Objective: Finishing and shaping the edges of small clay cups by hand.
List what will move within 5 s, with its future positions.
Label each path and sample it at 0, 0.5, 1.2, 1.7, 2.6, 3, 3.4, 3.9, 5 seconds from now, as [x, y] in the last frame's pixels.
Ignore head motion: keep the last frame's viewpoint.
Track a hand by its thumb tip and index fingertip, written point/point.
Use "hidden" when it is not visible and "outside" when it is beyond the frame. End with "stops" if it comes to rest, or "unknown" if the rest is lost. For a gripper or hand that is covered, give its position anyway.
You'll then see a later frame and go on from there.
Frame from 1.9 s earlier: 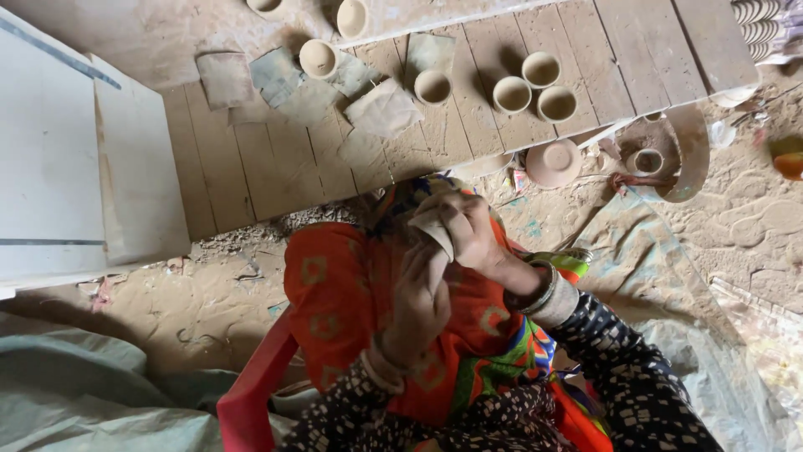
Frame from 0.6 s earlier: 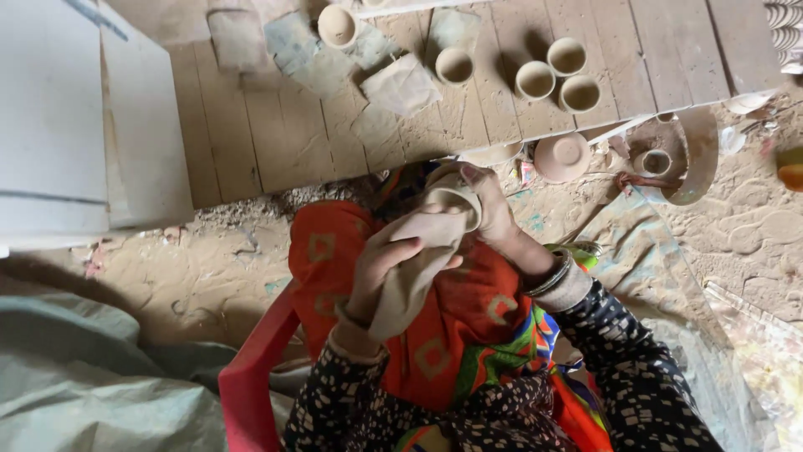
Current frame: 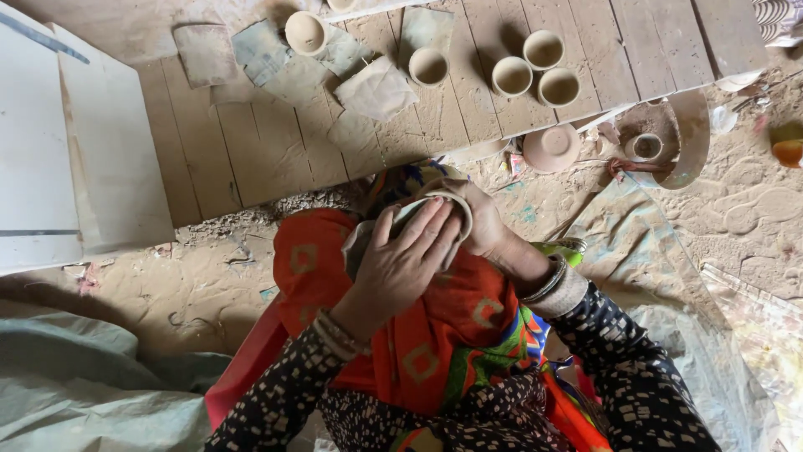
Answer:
small clay cup: [449, 217] [456, 214] [443, 219] [443, 206] [451, 217] [446, 217] [443, 222] [439, 210] [433, 226]
worn piece of sandpaper: [383, 232] [410, 233] [375, 235] [373, 204] [379, 221] [426, 224] [378, 235] [363, 218] [391, 254]
left hand: [445, 258]/[458, 222] [450, 242]/[459, 222] [442, 248]/[447, 218] [435, 236]/[440, 217] [445, 241]/[446, 212] [453, 240]/[455, 236] [446, 247]/[447, 228] [437, 243]/[435, 227] [445, 249]/[442, 241]
right hand: [453, 179]/[426, 191] [458, 200]/[442, 195] [445, 206]/[433, 189] [452, 191]/[438, 185] [451, 191]/[429, 203] [453, 199]/[433, 199] [447, 207]/[434, 201] [436, 201]/[424, 209] [437, 203]/[417, 210]

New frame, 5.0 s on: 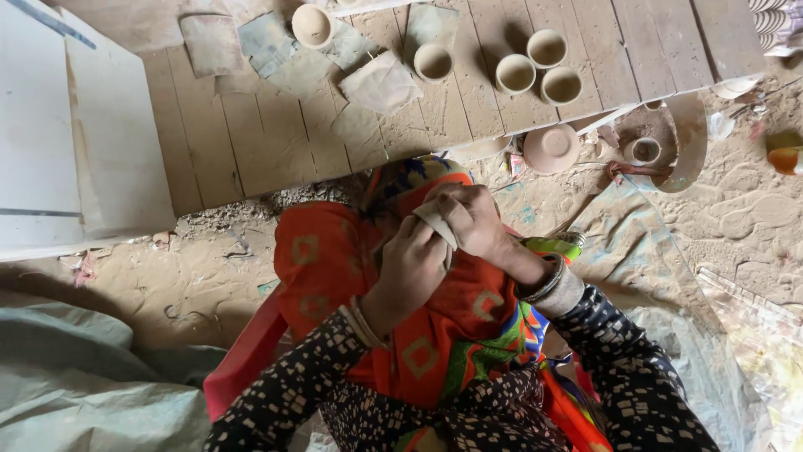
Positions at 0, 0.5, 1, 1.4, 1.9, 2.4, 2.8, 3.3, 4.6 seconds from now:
small clay cup: [442, 220] [433, 197] [444, 206] [443, 197] [440, 207] [437, 205] [450, 198] [401, 141] [425, 224]
worn piece of sandpaper: [399, 245] [408, 258] [436, 271] [432, 271] [432, 246] [373, 224] [325, 205] [349, 205] [397, 206]
left hand: [453, 243]/[450, 234] [435, 207]/[432, 207] [451, 230]/[451, 215] [450, 225]/[451, 225] [444, 218]/[442, 215] [430, 224]/[430, 210] [329, 192]/[324, 166] [308, 184]/[341, 166] [366, 211]/[392, 190]
right hand: [447, 197]/[426, 203] [439, 178]/[426, 186] [454, 195]/[424, 201] [442, 190]/[426, 171] [443, 198]/[417, 196] [431, 207]/[426, 192] [463, 160]/[424, 207] [424, 187]/[391, 144] [434, 237]/[429, 221]

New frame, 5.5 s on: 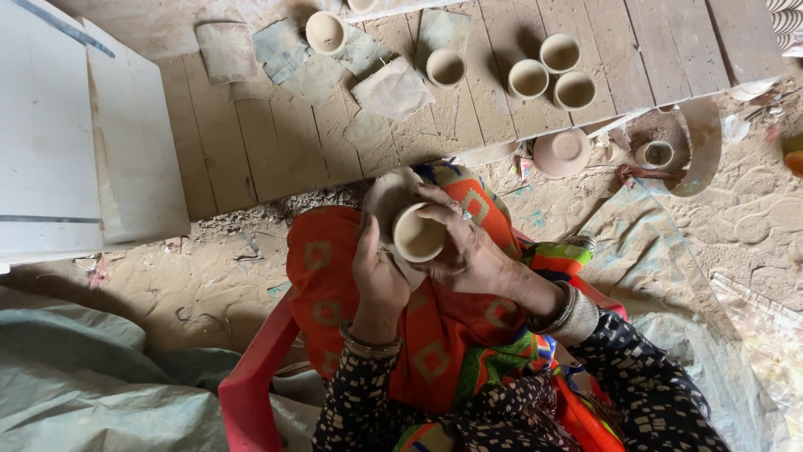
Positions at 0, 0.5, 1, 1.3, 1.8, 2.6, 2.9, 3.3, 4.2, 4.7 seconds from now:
small clay cup: [420, 232] [450, 216] [478, 206] [468, 211] [481, 204] [476, 210] [473, 207] [481, 219] [431, 201] [419, 206]
worn piece of sandpaper: [390, 210] [400, 229] [402, 223] [413, 221] [430, 232] [413, 215] [416, 208] [375, 197] [412, 237] [386, 215]
left hand: [370, 220]/[396, 196] [381, 227]/[398, 194] [411, 250]/[401, 207] [463, 241]/[461, 207] [479, 259]/[476, 227] [467, 247]/[467, 217] [465, 241]/[466, 215] [374, 209]/[367, 174] [392, 217]/[398, 181] [387, 223]/[402, 198]
right hand: [426, 263]/[419, 209] [476, 240]/[437, 187] [519, 165]/[459, 176] [485, 181]/[453, 183] [503, 174]/[476, 174] [492, 185]/[464, 186] [477, 193]/[477, 184] [500, 185]/[472, 186] [465, 187]/[447, 169] [445, 217]/[427, 211]

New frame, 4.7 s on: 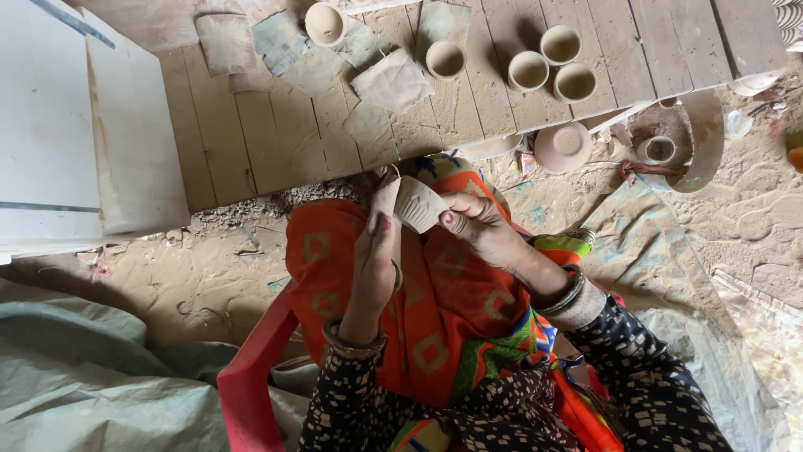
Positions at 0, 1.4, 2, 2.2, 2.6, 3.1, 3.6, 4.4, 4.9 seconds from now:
small clay cup: [418, 205] [434, 196] [417, 215] [425, 212] [425, 207] [429, 205] [402, 233] [422, 217] [423, 215]
worn piece of sandpaper: [385, 213] [398, 198] [370, 200] [387, 206] [379, 199] [388, 208] [389, 203] [381, 211] [381, 205]
left hand: [386, 221]/[401, 196] [427, 214]/[424, 185] [371, 213]/[378, 184] [417, 238]/[408, 201] [410, 220]/[401, 188] [429, 227]/[414, 199] [384, 215]/[392, 195] [417, 245]/[398, 210] [413, 226]/[399, 197]
right hand: [444, 215]/[427, 209] [443, 224]/[436, 214] [434, 239]/[420, 227] [434, 236]/[422, 229] [434, 239]/[423, 215] [440, 235]/[426, 211] [428, 252]/[410, 241] [430, 245]/[422, 239] [434, 250]/[415, 229]

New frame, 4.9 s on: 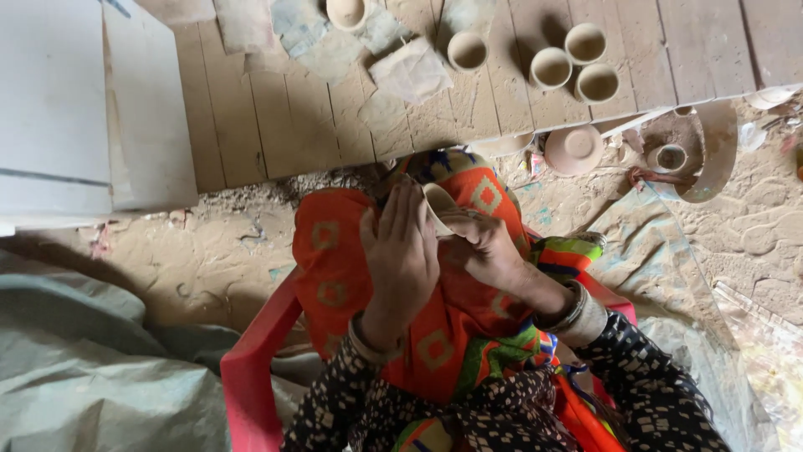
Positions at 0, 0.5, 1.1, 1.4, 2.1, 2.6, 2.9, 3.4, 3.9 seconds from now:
small clay cup: [438, 208] [437, 207] [437, 203] [459, 219] [450, 214] [442, 211] [455, 219] [429, 223] [446, 208]
worn piece of sandpaper: [399, 195] [397, 210] [416, 238] [413, 220] [418, 207] [401, 193] [413, 219] [406, 202] [411, 197]
left hand: [429, 218]/[418, 188] [431, 228]/[425, 202] [395, 207]/[413, 180] [464, 253]/[453, 210] [462, 233]/[459, 195] [374, 199]/[403, 166] [461, 253]/[451, 208] [391, 184]/[406, 157] [424, 245]/[415, 195]
right hand: [446, 244]/[430, 222] [445, 243]/[434, 222] [447, 237]/[439, 215] [453, 238]/[441, 227] [456, 237]/[451, 228] [450, 239]/[441, 226] [449, 240]/[440, 228] [443, 249]/[428, 234] [445, 243]/[437, 228]

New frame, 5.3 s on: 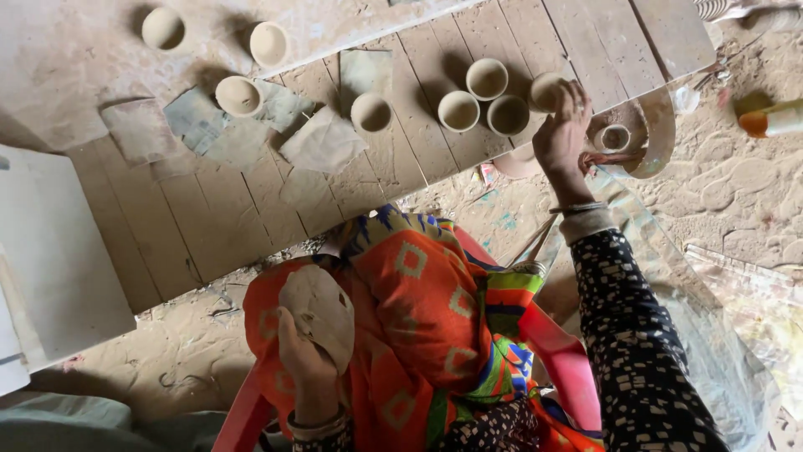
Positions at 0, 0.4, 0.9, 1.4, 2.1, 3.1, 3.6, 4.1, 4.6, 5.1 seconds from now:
small clay cup: [507, 116] [512, 115] [429, 269] [395, 289] [398, 285] [391, 255] [284, 287] [389, 205] [517, 110] [525, 94]
worn piece of sandpaper: [319, 314] [321, 317] [330, 324] [290, 331] [364, 306] [277, 304] [296, 303] [290, 285] [284, 318] [285, 317]
left hand: [278, 311]/[300, 283] [281, 315]/[306, 287] [283, 320]/[308, 289] [315, 336]/[312, 317] [429, 335]/[413, 294] [263, 299]/[267, 268] [231, 288]/[257, 256] [250, 287]/[275, 256] [241, 325]/[257, 292] [244, 325]/[259, 296]
right hand: [554, 111]/[561, 83] [505, 138]/[513, 123] [460, 280]/[423, 212] [414, 238]/[375, 256] [394, 266]/[385, 255] [389, 240]/[376, 214] [328, 288]/[277, 284] [388, 205]/[378, 154] [512, 126]/[516, 118] [486, 127]/[491, 105]

